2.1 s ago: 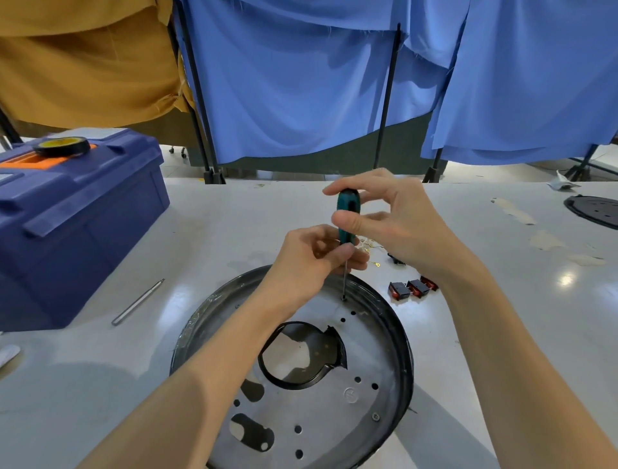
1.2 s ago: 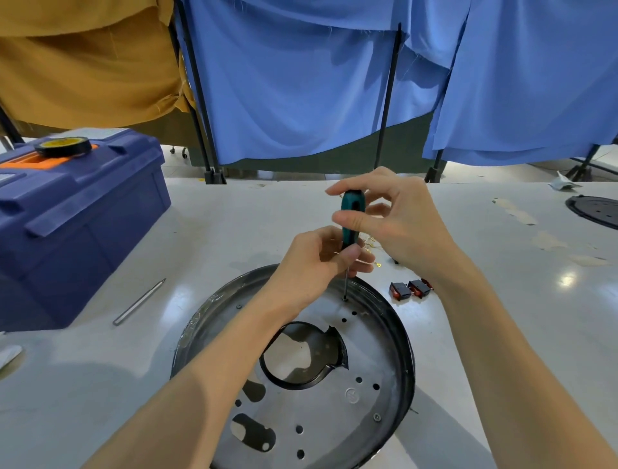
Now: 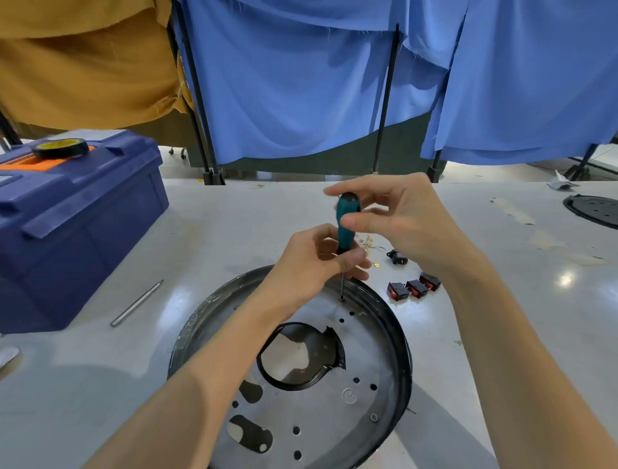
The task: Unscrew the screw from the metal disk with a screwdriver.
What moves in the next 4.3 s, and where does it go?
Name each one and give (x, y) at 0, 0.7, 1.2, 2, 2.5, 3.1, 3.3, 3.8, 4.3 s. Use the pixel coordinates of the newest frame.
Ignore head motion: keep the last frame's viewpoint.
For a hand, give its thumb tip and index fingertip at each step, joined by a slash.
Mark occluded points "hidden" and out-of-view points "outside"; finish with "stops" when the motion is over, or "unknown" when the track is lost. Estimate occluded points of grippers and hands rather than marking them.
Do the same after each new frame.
teal-handled screwdriver: (346, 232) (347, 232) (350, 231) (351, 232) (352, 232) (410, 197) (385, 237) (370, 263) (371, 264)
left hand: (358, 249)/(359, 248) (353, 249)/(350, 242) (351, 247)/(366, 241) (355, 252)/(357, 247) (359, 250)/(361, 240) (343, 303)/(344, 286) (344, 293)/(344, 283) (316, 292)/(339, 284) (322, 289)/(345, 287)
right hand: (343, 218)/(329, 192) (338, 213)/(331, 187) (360, 214)/(341, 178) (352, 213)/(336, 192) (345, 213)/(334, 183) (408, 163)/(388, 151) (357, 244)/(347, 249) (349, 276)/(350, 283) (351, 274)/(350, 284)

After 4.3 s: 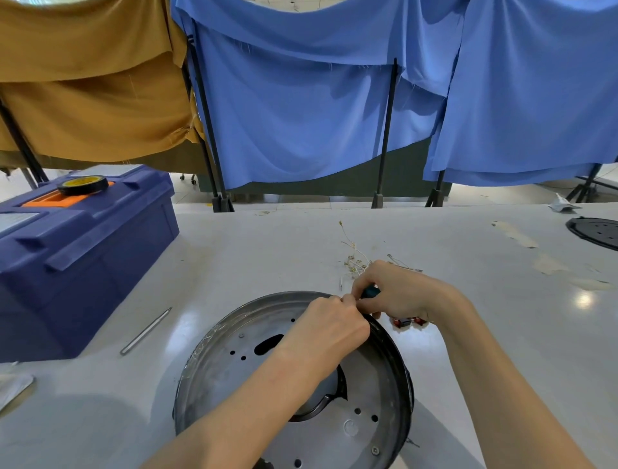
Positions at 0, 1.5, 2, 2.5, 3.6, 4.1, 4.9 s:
teal-handled screwdriver: (371, 292) (378, 283) (433, 305) (437, 317) hidden (438, 316) (385, 320)
round perforated metal disk with black rim: (295, 399) (295, 399) (292, 398) (293, 396) (240, 366) (257, 384) (275, 391)
left hand: (323, 317)/(347, 314) (345, 282)/(338, 283) (323, 302)/(327, 270) (293, 288)/(284, 305) (240, 271)/(228, 290) (266, 278)/(258, 293) (249, 296)/(243, 303)
right hand: (351, 303)/(351, 312) (347, 300)/(348, 297) (410, 328)/(432, 329) (405, 333)/(432, 333) (339, 340)/(349, 347) (428, 331)/(432, 330) (350, 335)/(381, 341)

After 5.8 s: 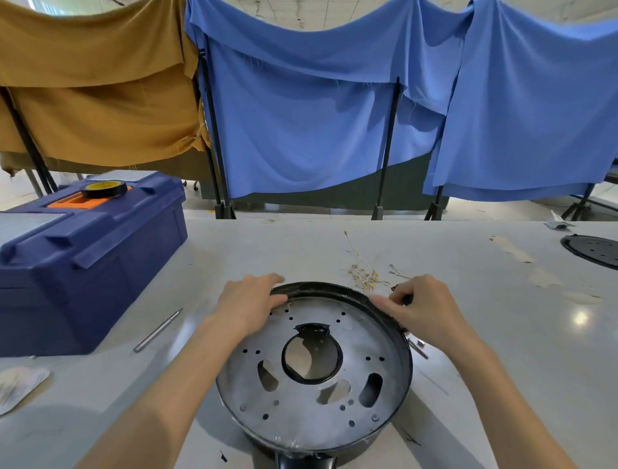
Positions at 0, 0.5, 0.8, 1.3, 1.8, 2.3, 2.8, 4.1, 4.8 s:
teal-handled screwdriver: (407, 300) (404, 288) (406, 251) (370, 271) (371, 272) (371, 272) (364, 271) (359, 262) (345, 252)
left hand: (286, 292)/(280, 277) (324, 324)/(321, 275) (331, 327)/(329, 293) (330, 324)/(327, 309) (329, 322)/(326, 311) (329, 324)/(326, 311) (330, 323)/(326, 312) (341, 320)/(330, 312) (342, 264)/(351, 265)
right hand: (373, 293)/(400, 319) (380, 278)/(368, 275) (410, 225)/(420, 194) (375, 253)/(382, 237) (375, 252)/(384, 235) (374, 252)/(384, 236) (362, 253)/(370, 237) (357, 237)/(367, 226) (342, 238)/(332, 221)

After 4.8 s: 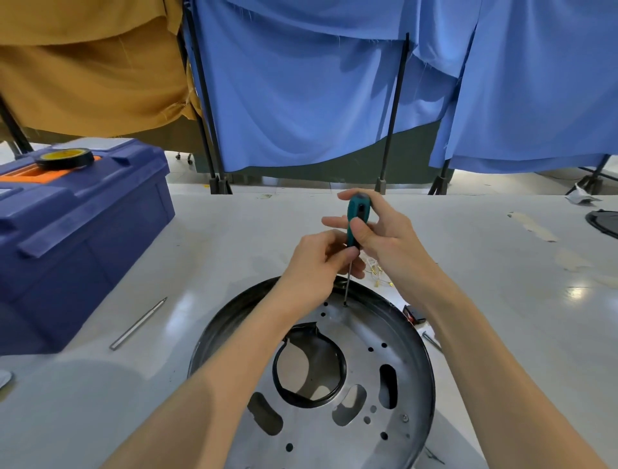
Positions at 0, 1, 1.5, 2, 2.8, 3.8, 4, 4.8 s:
left hand: (350, 249)/(361, 250) (363, 247)/(360, 244) (356, 243)/(360, 240) (356, 243)/(359, 242) (359, 240)/(361, 234) (351, 243)/(360, 249) (361, 245)/(352, 253) (363, 246)/(357, 249)
right hand: (351, 218)/(340, 197) (345, 209)/(338, 179) (360, 208)/(347, 184) (358, 215)/(343, 190) (343, 219)/(334, 186) (348, 214)/(336, 195) (344, 218)/(336, 191) (340, 210)/(333, 185)

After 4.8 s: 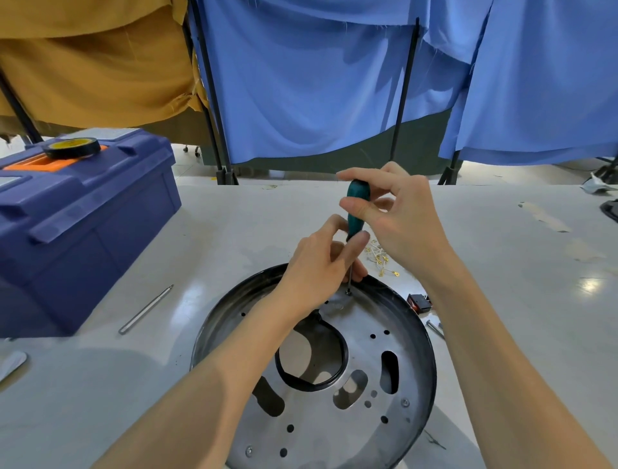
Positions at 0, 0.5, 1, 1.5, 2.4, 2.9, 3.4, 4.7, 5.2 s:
right hand: (343, 197)/(336, 171) (351, 203)/(340, 169) (353, 202)/(335, 179) (336, 201)/(334, 182) (341, 204)/(336, 174) (360, 200)/(343, 175) (345, 201)/(335, 183) (354, 205)/(341, 172) (361, 202)/(344, 180)

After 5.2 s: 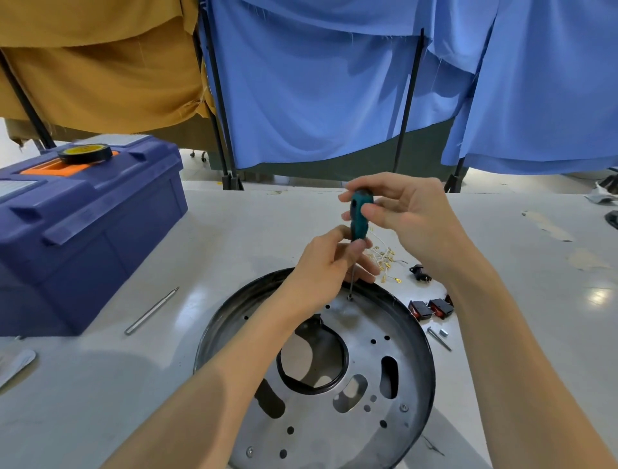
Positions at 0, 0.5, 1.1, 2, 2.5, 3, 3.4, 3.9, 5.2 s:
teal-handled screwdriver: (358, 230) (358, 234) (360, 233) (361, 230) (395, 197) (376, 266) (375, 267) (375, 268) (441, 183)
left hand: (363, 240)/(367, 244) (370, 248)/(357, 244) (366, 246)/(364, 244) (365, 244)/(365, 239) (353, 295)/(350, 285) (351, 287)/(349, 278) (336, 283)/(347, 276) (327, 291)/(346, 280) (348, 297)/(344, 281)
right hand: (362, 209)/(346, 187) (344, 212)/(339, 189) (352, 210)/(345, 191) (362, 206)/(352, 181) (400, 173)/(399, 140) (359, 278)/(350, 275) (365, 278)/(351, 281) (364, 277)/(359, 286) (415, 154)/(407, 185)

